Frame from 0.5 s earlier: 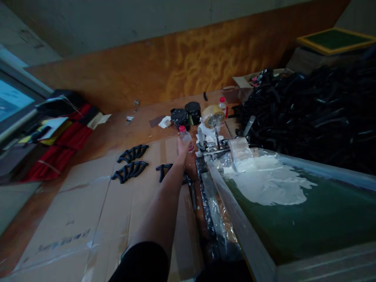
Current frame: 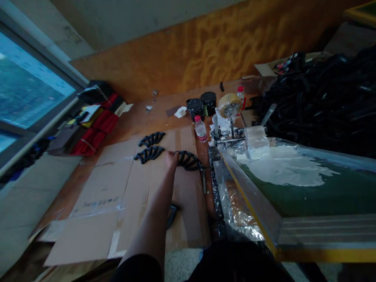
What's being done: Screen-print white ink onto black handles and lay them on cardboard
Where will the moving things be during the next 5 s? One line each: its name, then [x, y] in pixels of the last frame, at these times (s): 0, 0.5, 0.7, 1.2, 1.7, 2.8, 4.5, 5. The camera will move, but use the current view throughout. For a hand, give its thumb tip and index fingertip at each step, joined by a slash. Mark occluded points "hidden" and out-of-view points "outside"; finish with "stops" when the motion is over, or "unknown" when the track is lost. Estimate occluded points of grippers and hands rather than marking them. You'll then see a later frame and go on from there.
white wiping tissue: hidden [275, 223] [260, 206] [234, 202] [236, 206] [235, 205] [288, 199] [234, 204]
curved black handle: [174, 156] [202, 182] [218, 197] [224, 212] [225, 214] hidden hidden hidden
curved black handle: [197, 166] [197, 166] [197, 166] [197, 166] [197, 166] [197, 166] [195, 170] [229, 210]

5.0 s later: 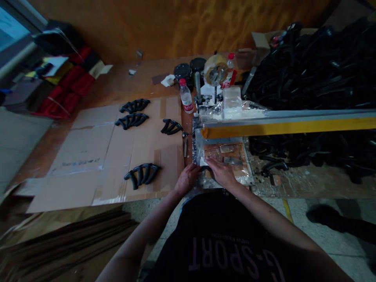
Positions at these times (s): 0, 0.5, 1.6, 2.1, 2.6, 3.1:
white wiping tissue: [207, 161] [205, 161] [243, 166] [251, 165] [240, 160] [203, 166]
curved black handle: [204, 168] [202, 169] [214, 163] hidden hidden hidden
curved black handle: [176, 129] [176, 129] [176, 129] [184, 145] [192, 160] [199, 175]
left hand: [201, 173]/[203, 168] [200, 173]/[201, 173] [214, 167]/[217, 162] unknown
right hand: [212, 167]/[203, 161] [211, 171]/[201, 164] [247, 161]/[242, 160] [258, 160]/[253, 159] [245, 156]/[240, 157] [212, 171]/[203, 165]

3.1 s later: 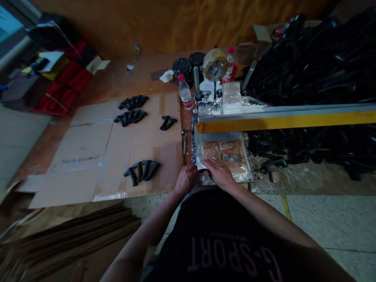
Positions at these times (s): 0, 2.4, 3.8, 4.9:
white wiping tissue: [201, 163] [227, 155] [205, 170] [221, 154]
curved black handle: [170, 123] hidden [197, 172] [217, 176]
right hand: [211, 168]/[202, 162] [228, 151]/[226, 153] [212, 176]/[201, 171] [221, 158]/[223, 155]

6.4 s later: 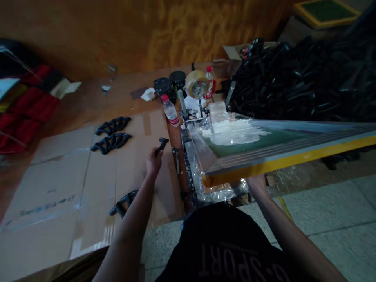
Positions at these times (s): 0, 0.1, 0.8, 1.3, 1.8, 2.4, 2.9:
white wiping tissue: hidden hidden [208, 193] [204, 187] [215, 181] [205, 176] [225, 162]
curved black handle: [161, 146] [179, 161] [198, 199] [198, 196] [202, 193] [201, 193] [204, 190]
left hand: [162, 153]/[161, 151] [176, 168]/[176, 163] [201, 199]/[202, 193] [200, 199]/[201, 198] [200, 200]/[202, 191] stops
right hand: [240, 163]/[238, 167] [235, 166]/[233, 169] [218, 195]/[205, 188] [215, 193]/[203, 187] [214, 186]/[214, 181] [205, 181]/[206, 176] [222, 166]/[222, 166]

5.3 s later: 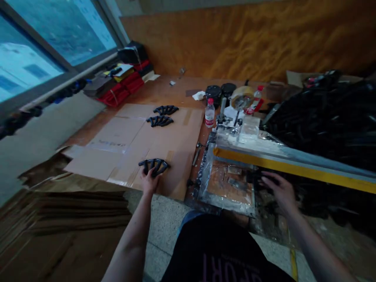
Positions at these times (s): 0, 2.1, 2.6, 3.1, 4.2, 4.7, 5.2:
aluminium printing screen with yellow edge: [273, 153] hidden [283, 152] [254, 183] [238, 178] [239, 179] [270, 146]
ink-covered squeegee: [249, 129] [249, 129] [249, 129] [249, 129] [231, 178] [231, 160] [244, 127]

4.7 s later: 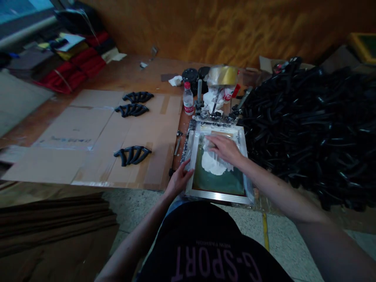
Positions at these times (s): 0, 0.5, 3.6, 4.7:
aluminium printing screen with yellow edge: [219, 162] [242, 129] [245, 134] [245, 134]
ink-covered squeegee: [210, 144] [220, 110] stops
left hand: [193, 170]/[190, 160] [180, 123]/[195, 123] [191, 147]/[190, 149] [189, 146]/[189, 144]
right hand: [210, 151]/[207, 140] [252, 136]/[250, 136] [211, 161]/[212, 158] [204, 168]/[203, 167]

